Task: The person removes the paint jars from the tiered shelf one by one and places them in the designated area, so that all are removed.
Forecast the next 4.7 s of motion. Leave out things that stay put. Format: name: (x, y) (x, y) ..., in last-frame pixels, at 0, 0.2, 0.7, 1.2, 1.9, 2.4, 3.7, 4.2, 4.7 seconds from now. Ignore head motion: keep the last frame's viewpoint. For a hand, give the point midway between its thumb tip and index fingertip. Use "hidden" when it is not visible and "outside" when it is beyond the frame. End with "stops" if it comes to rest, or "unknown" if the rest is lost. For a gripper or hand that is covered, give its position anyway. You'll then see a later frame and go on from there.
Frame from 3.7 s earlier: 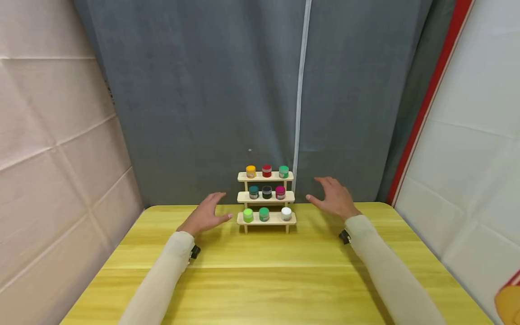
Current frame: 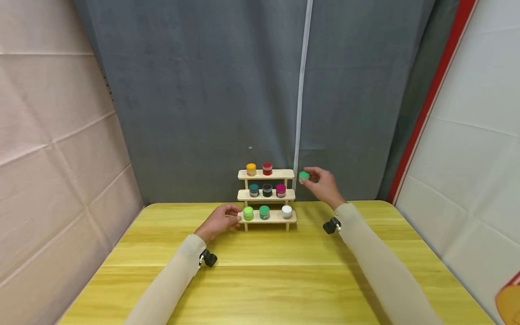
green paint jar: (304, 177) (309, 181) (320, 192) (328, 201) (337, 212) (338, 218) (339, 217) (339, 217) hidden
right hand: (304, 175) (309, 179) (320, 190) (329, 199) (337, 210) (339, 216) (325, 191) (311, 182) (292, 174)

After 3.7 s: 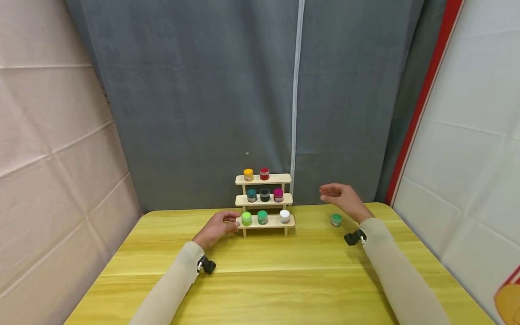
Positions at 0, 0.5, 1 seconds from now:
right hand: (322, 194) (308, 186) (288, 178)

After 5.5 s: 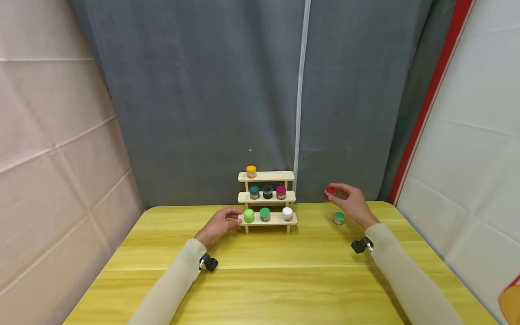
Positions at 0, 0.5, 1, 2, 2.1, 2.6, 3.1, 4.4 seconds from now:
red paint jar: (330, 193) (338, 200) (345, 203) (353, 216) stops
right hand: (330, 191) (339, 198) (346, 202) (354, 216) (356, 219) (356, 220) (355, 213) (331, 190)

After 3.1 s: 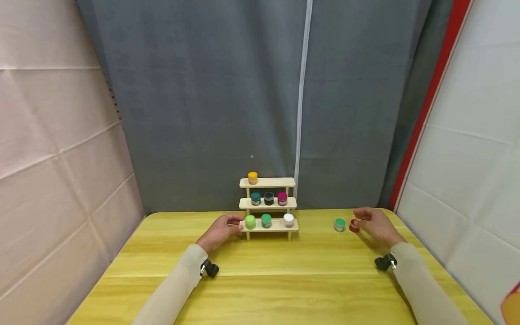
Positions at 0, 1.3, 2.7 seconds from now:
right hand: (356, 219) (332, 195) (280, 176)

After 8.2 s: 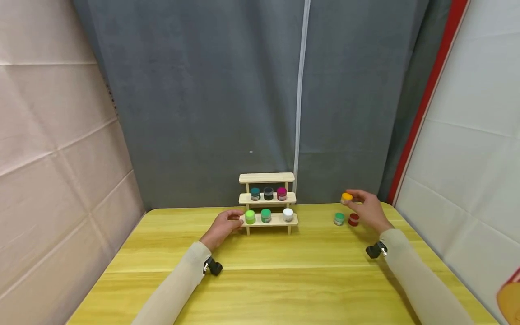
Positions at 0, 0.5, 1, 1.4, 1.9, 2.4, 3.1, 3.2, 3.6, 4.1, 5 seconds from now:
yellow-orange paint jar: (346, 199) (358, 202) (365, 209) (369, 215) stops
right hand: (346, 197) (358, 201) (367, 208) (369, 214) (370, 218) (371, 216) (366, 201) (364, 200) (356, 194) (342, 188) (306, 189)

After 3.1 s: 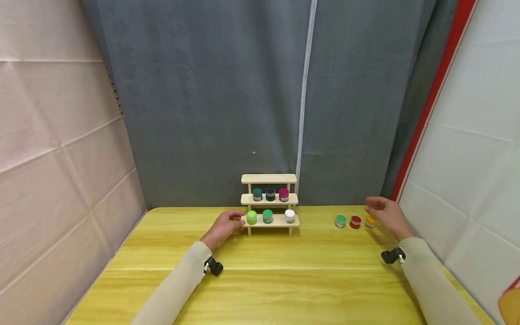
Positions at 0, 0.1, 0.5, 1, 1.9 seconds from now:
right hand: (367, 204) (366, 203) (358, 196) (344, 190) (308, 190)

